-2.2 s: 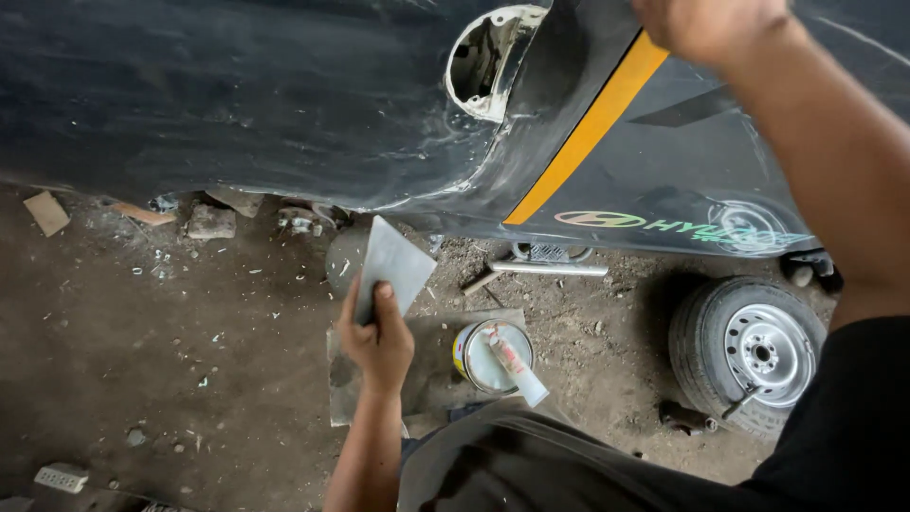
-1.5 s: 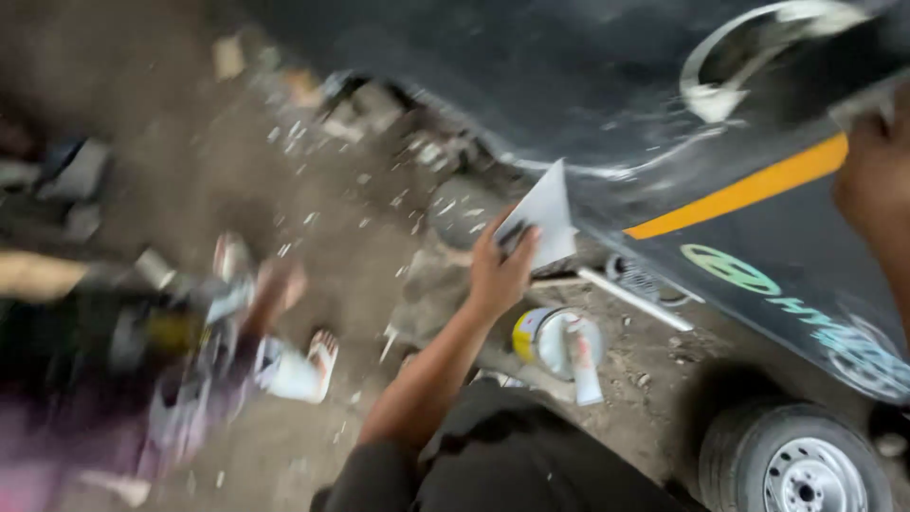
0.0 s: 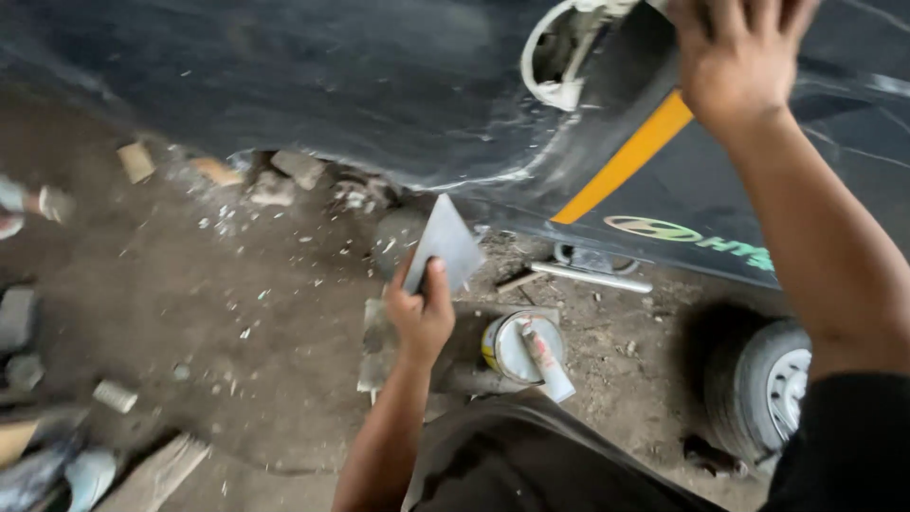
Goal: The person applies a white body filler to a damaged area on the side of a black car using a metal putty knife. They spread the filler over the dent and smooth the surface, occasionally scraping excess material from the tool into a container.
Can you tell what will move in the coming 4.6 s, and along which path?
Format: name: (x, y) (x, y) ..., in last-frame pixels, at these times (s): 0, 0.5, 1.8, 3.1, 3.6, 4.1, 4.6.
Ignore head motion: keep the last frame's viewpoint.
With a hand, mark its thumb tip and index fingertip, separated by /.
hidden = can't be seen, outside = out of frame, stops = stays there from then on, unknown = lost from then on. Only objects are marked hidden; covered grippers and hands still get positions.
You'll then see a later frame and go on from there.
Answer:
metal mixing plate (scraper blade): (445, 245) (514, 259) (463, 311) (505, 283) (472, 282) (374, 344) (368, 351)
metal putty spreader: (541, 197) (539, 172) (480, 262) (505, 250) (467, 248) (373, 311) (363, 319)
white hardener tube: (546, 363) (546, 363) (546, 363) (566, 254) (558, 259) (442, 260) (448, 234)
round metal can lid: (528, 348) (528, 348) (528, 348) (529, 267) (503, 271) (406, 282) (427, 245)
left hand: (438, 258)/(433, 245) (490, 256)/(493, 247) (446, 310)/(447, 305) (486, 278)/(488, 280) (449, 289)/(457, 286) (353, 347)/(360, 338) (346, 353)/(353, 347)
right hand: (720, 61)/(703, 34) (590, 183)/(573, 172) (533, 296)/(529, 291) (558, 272)/(569, 260) (545, 279)/(560, 262) (440, 281)/(454, 269) (447, 250)/(462, 240)

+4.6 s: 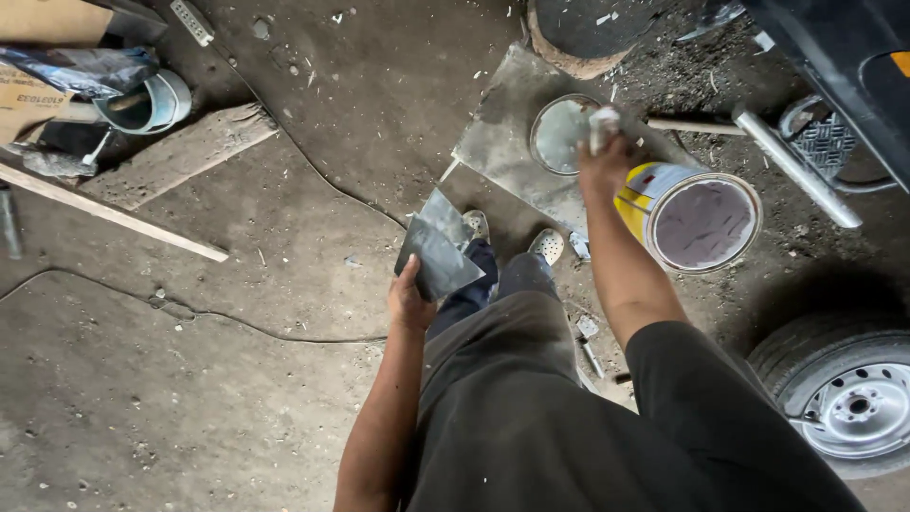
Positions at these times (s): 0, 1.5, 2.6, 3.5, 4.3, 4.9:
metal mixing plate (scraper blade): (438, 262) (600, 303) (629, 265) (725, 359) (703, 380) (706, 391)
metal putty spreader: (446, 218) hidden (759, 354) (762, 500) (802, 461) (788, 433)
white hardener tube: (603, 129) (567, 213) stops
round metal can lid: (567, 135) (561, 178) stops
left hand: (413, 255)/(422, 245) (589, 280)/(598, 274) (622, 245)/(629, 230) (741, 344)/(747, 334) (707, 348)/(721, 336) (708, 353)/(726, 342)
right hand: (585, 146)/(614, 140) (644, 243)/(645, 231) (755, 381)/(772, 361) (718, 506)/outside (735, 459)/(774, 481) (756, 452)/(777, 458)

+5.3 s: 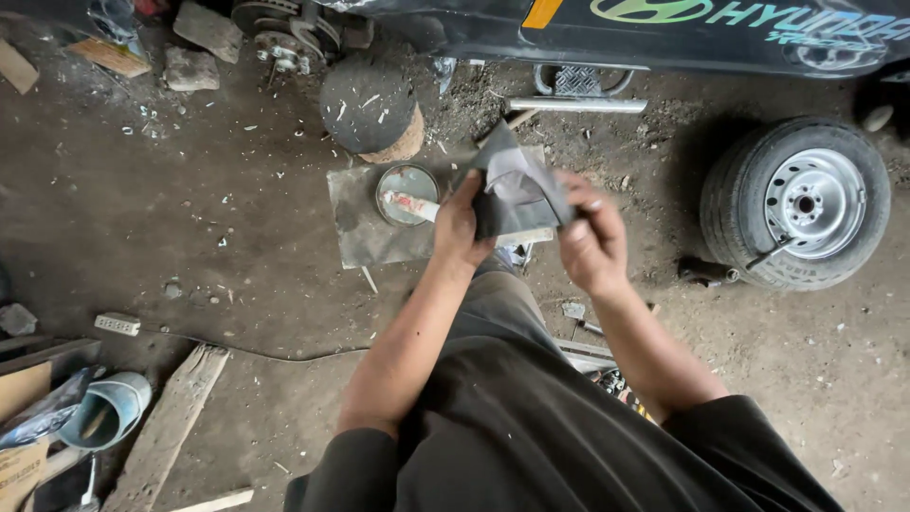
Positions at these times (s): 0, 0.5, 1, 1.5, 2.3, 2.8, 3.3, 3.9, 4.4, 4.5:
metal mixing plate (scraper blade): (509, 188) (452, 165) (380, 269) (315, 300) (340, 275) (362, 217) (460, 176) (498, 156) (510, 157) (509, 158)
metal putty spreader: (547, 192) (451, 184) (379, 179) (272, 255) (312, 224) (341, 154) (464, 106) (510, 87) (546, 85) (547, 84)
white hardener tube: (414, 205) (407, 203) (401, 201) (395, 199) (416, 164) (514, 131) (579, 165) (597, 180) (609, 121) (608, 119)
round metal can lid: (408, 195) (408, 195) (408, 195) (408, 195) (396, 205) (447, 162) (524, 183) (510, 212) stops
left hand: (470, 173)/(480, 166) (406, 167)/(416, 158) (345, 262)/(354, 251) (284, 309)/(293, 293) (306, 274)/(319, 263) (326, 212)/(331, 206) (426, 159)/(431, 154) (468, 128)/(472, 123) (488, 115)/(498, 111) (490, 116)/(502, 114)
right hand: (585, 220)/(579, 193) (515, 233)/(508, 225) (408, 160)/(388, 156) (402, 215)/(404, 179) (419, 183)/(431, 164) (495, 160)/(509, 131) (560, 187)/(581, 177) (592, 179)/(590, 165) (597, 142)/(599, 110) (594, 137)/(596, 110)

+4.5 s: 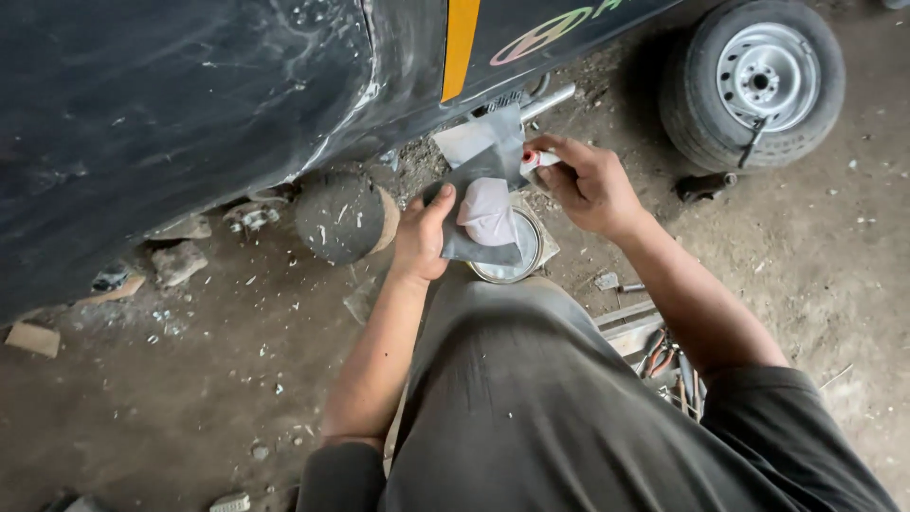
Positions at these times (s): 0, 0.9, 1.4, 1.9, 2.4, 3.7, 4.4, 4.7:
metal mixing plate (scraper blade): (479, 212) (490, 214) (494, 215) (477, 196) (442, 207) (446, 199) (477, 219) (461, 214)
metal putty spreader: (481, 138) (495, 142) (498, 142) (474, 121) (436, 136) (439, 117) (475, 134) (532, 141)
white hardener tube: (542, 161) (503, 172) (504, 170) (606, 169) (537, 242) (510, 263) stops
left hand: (446, 188)/(455, 178) (460, 188)/(470, 182) (463, 187)/(480, 186) (443, 173)/(459, 170) (411, 189)/(420, 174) (409, 184)/(417, 167) (439, 192)/(451, 174) (422, 196)/(438, 181)
right hand: (541, 170)/(531, 149) (543, 165)/(527, 152) (542, 161)/(532, 153) (549, 164)/(539, 154) (491, 224)/(483, 212) (636, 99)/(614, 78) (528, 128)/(511, 120) (599, 140)/(541, 93)

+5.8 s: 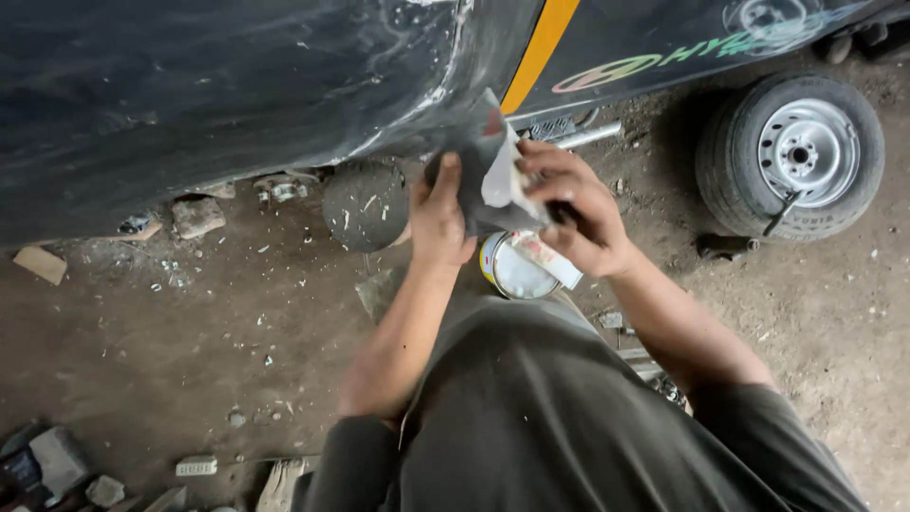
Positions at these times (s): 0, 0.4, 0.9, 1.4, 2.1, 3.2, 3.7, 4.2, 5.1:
metal mixing plate (scraper blade): (483, 171) (466, 141) (479, 142) (489, 171) (480, 145) (463, 151) (469, 149) (473, 161) (487, 137)
metal putty spreader: (523, 178) (526, 151) (522, 160) (535, 179) (519, 178) (522, 156) (515, 159) (518, 172) (521, 163)
left hand: (448, 153)/(456, 147) (429, 146)/(432, 138) (458, 155)/(464, 148) (448, 150)/(466, 139) (458, 172)/(461, 147) (432, 151)/(446, 149) (449, 155)/(460, 159) (448, 160)/(455, 160) (465, 164)/(465, 134)
right hand: (546, 229)/(532, 196) (534, 221)/(518, 184) (531, 225)/(523, 193) (549, 219)/(538, 179) (517, 247)/(493, 219) (522, 224)/(519, 178) (517, 222)/(514, 187) (524, 225)/(510, 191) (519, 236)/(494, 207)

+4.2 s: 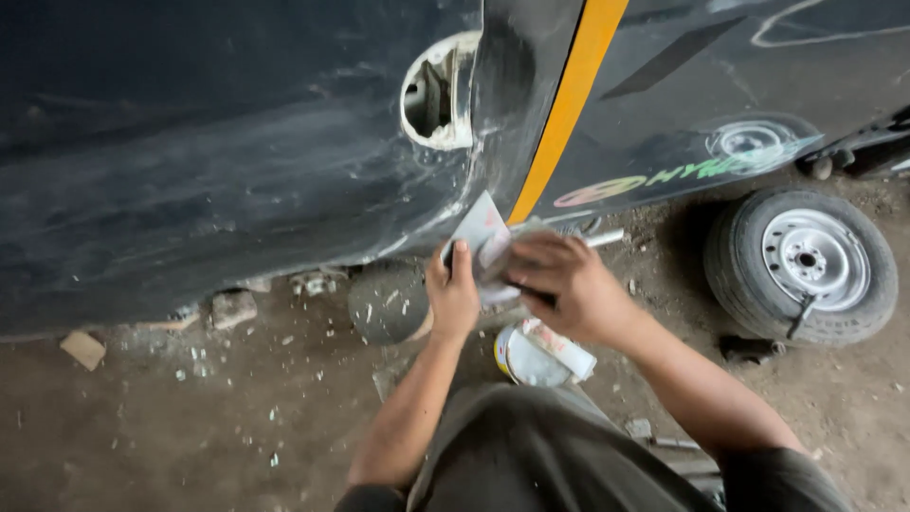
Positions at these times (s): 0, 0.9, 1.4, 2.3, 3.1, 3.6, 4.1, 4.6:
metal mixing plate (scraper blade): (483, 242) (492, 222) (481, 240) (480, 228) (492, 221) (481, 239) (479, 205) (481, 231)
metal putty spreader: (520, 250) (522, 243) (557, 228) (522, 240) (526, 239) (551, 274) (516, 237) (524, 243)
left hand: (462, 241)/(468, 241) (474, 244)/(474, 220) (444, 224)/(454, 216) (466, 231)/(474, 227) (477, 240)/(477, 219) (444, 226)/(454, 215) (468, 225)/(463, 217) (469, 237)/(473, 232)
right hand: (528, 295)/(514, 266) (523, 305)/(500, 279) (546, 279)/(535, 247) (532, 290)/(517, 259) (521, 302)/(501, 278) (550, 287)/(539, 261) (533, 287)/(525, 259) (532, 294)/(518, 264)

